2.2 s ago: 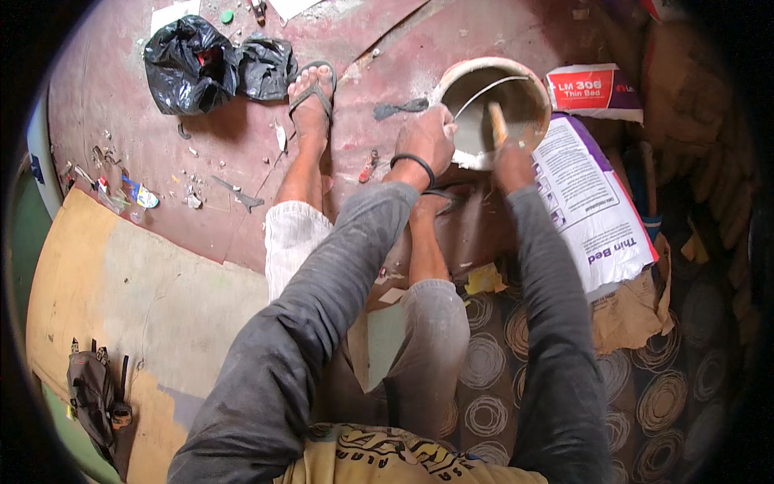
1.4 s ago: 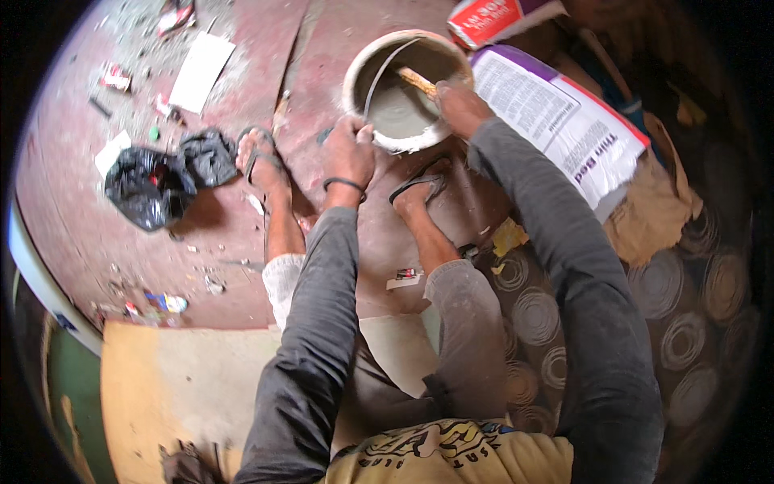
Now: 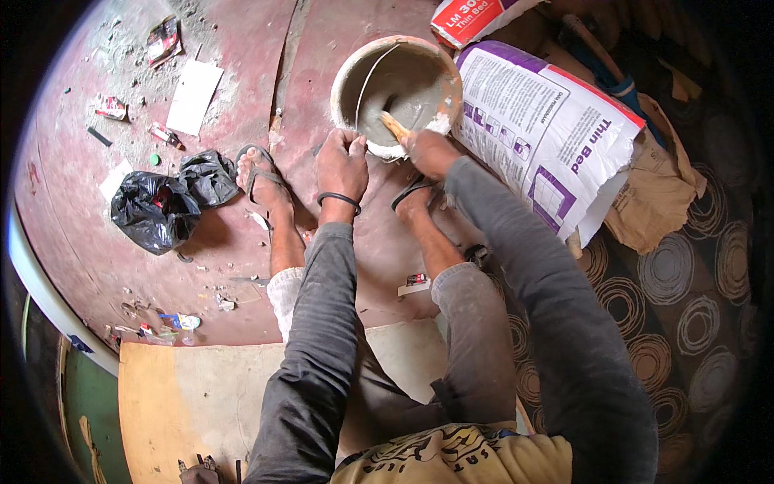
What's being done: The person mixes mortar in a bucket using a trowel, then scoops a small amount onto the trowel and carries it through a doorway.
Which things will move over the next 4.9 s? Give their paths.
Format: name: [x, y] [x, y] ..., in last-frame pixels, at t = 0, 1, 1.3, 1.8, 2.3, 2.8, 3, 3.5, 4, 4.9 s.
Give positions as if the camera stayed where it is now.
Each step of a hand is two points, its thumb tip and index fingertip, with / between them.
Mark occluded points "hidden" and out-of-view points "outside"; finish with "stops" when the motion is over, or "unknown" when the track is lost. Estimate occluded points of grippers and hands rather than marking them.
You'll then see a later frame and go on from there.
white mortar bucket with wire handle: [397, 97] [388, 97] [380, 101] [386, 98] [389, 95] [394, 95] [389, 98] [390, 97] [378, 102] [381, 100]
wooden stirring stick: [397, 127] [434, 120] [442, 132] [379, 96] [445, 96] [394, 91] [384, 148] [415, 95] [383, 107] [386, 112]
left hand: [361, 139]/[356, 143] [364, 135]/[360, 137] [359, 139]/[353, 142] [360, 135]/[355, 137] [359, 133]/[354, 134] [351, 133]/[349, 139] [345, 138]/[341, 142] [349, 137]/[344, 143] [351, 142]/[347, 145] [352, 135]/[348, 139]
right hand: [410, 139]/[417, 139] [457, 147]/[463, 154] [463, 161]/[467, 167] [402, 116]/[409, 118] [468, 112]/[466, 107] [399, 124]/[401, 126] [401, 166]/[405, 165] [424, 124]/[427, 123] [402, 117]/[419, 120] [407, 120]/[418, 122]

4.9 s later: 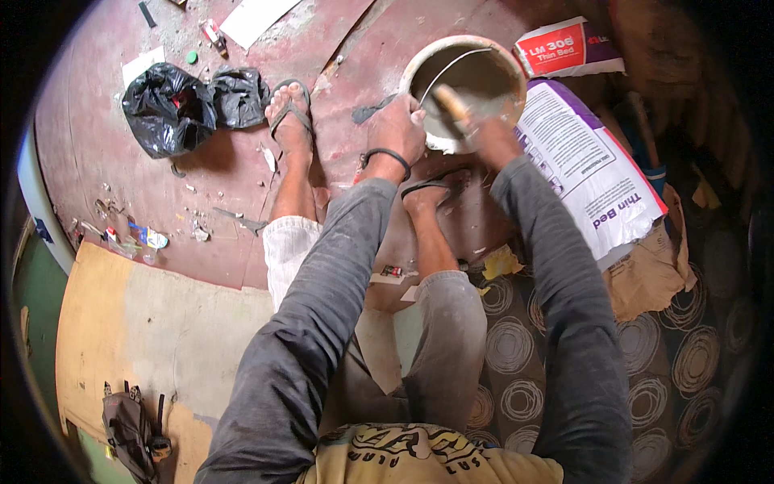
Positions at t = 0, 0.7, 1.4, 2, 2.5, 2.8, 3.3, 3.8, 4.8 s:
white mortar bucket with wire handle: [463, 93] [474, 93] [457, 94] [464, 94] [467, 94] [470, 94] [478, 95] [473, 94] [474, 105]
wooden stirring stick: [452, 105] [482, 108] [455, 108] [465, 105] [477, 126] [514, 97] [496, 88] [505, 106] [485, 155]
left hand: [422, 112]/[415, 113] [434, 110]/[427, 109] [423, 115]/[416, 116] [418, 117]/[413, 117] [416, 113]/[409, 115] [423, 113]/[414, 116] [425, 111]/[420, 113] [424, 110]/[416, 112] [438, 116]/[431, 114]
right hand: [470, 122]/[476, 128] [479, 125]/[487, 126] [469, 117]/[473, 120] [469, 125]/[473, 132] [485, 150]/[490, 156] [532, 126]/[535, 121] [489, 114]/[491, 118] [510, 130]/[514, 133] [488, 196]/[480, 190]

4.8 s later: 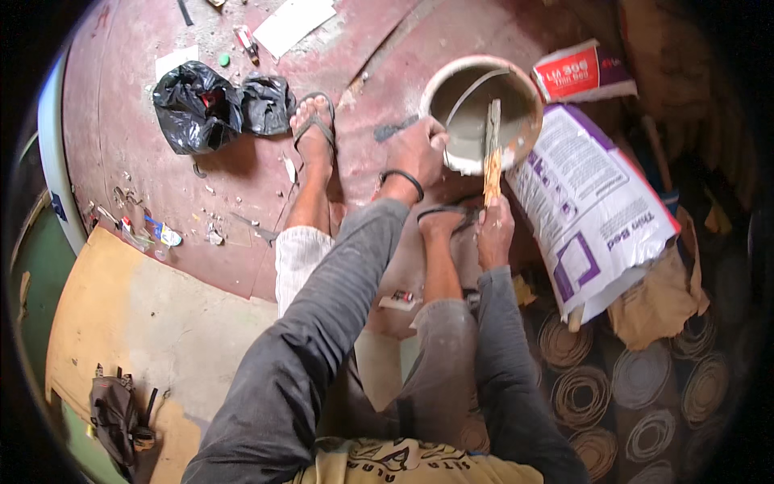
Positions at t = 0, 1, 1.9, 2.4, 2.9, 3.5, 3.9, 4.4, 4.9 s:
white mortar bucket with wire handle: [481, 114] [495, 106] [506, 103] [494, 97] [487, 91] [495, 93] [497, 93] [575, 158] [575, 175]
wooden stirring stick: [492, 163] [483, 162] [485, 167] [470, 184] [569, 144] [585, 29] [602, 5] stops
metal trowel with wooden handle: [574, 319] [574, 319] [574, 319] [574, 319] [574, 319] [583, 308] [589, 299] [596, 289] [601, 282]
left hand: [446, 123]/[439, 123] [425, 135]/[418, 134] [424, 128]/[417, 127] [430, 127]/[425, 123] [442, 126]/[432, 115] [442, 124]/[436, 115] [435, 114]/[427, 117] [450, 105]/[436, 87] [335, 205]/[315, 177]
right hand: [495, 208]/[487, 202] [473, 206]/[478, 196] [481, 212]/[482, 199] [472, 221]/[471, 214] [558, 203]/[555, 193] [605, 36]/[590, 30] [679, 152]/[655, 124] [578, 286]/[588, 283] [559, 292]/[568, 291]

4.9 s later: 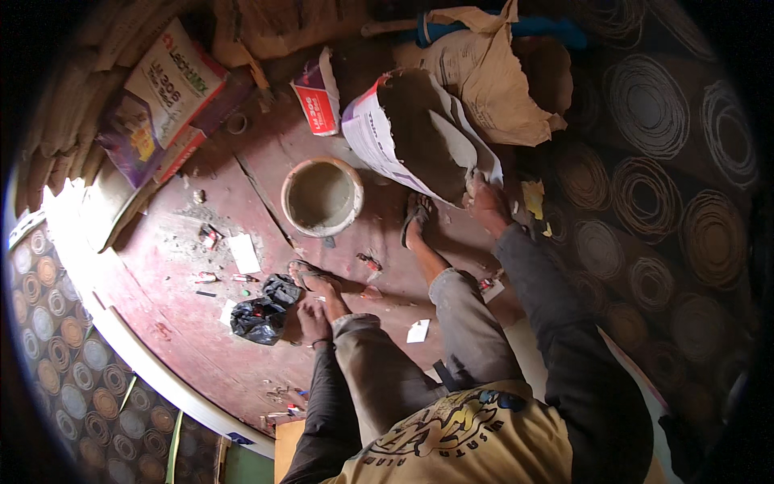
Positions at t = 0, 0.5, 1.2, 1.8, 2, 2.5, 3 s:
white mortar bucket with wire handle: [322, 195] [322, 195] [322, 195] [303, 216] [301, 207] [247, 345] [208, 445]
metal trowel with wooden handle: [462, 155] [419, 161] [453, 161] [462, 172] [476, 154] [548, 237] hidden
left hand: [317, 302]/[305, 300] [355, 133]/[378, 134] [302, 234]/[289, 251] [336, 205]/[332, 207] [329, 189]/[326, 185] [268, 298]/[290, 293] [231, 406]/[239, 404]
right hand: [467, 195]/[477, 182] [418, 197]/[421, 187] [468, 198]/[456, 195] [461, 206]/[468, 202] [481, 195]/[485, 183] [465, 200]/[475, 196] [346, 249]/[354, 255]

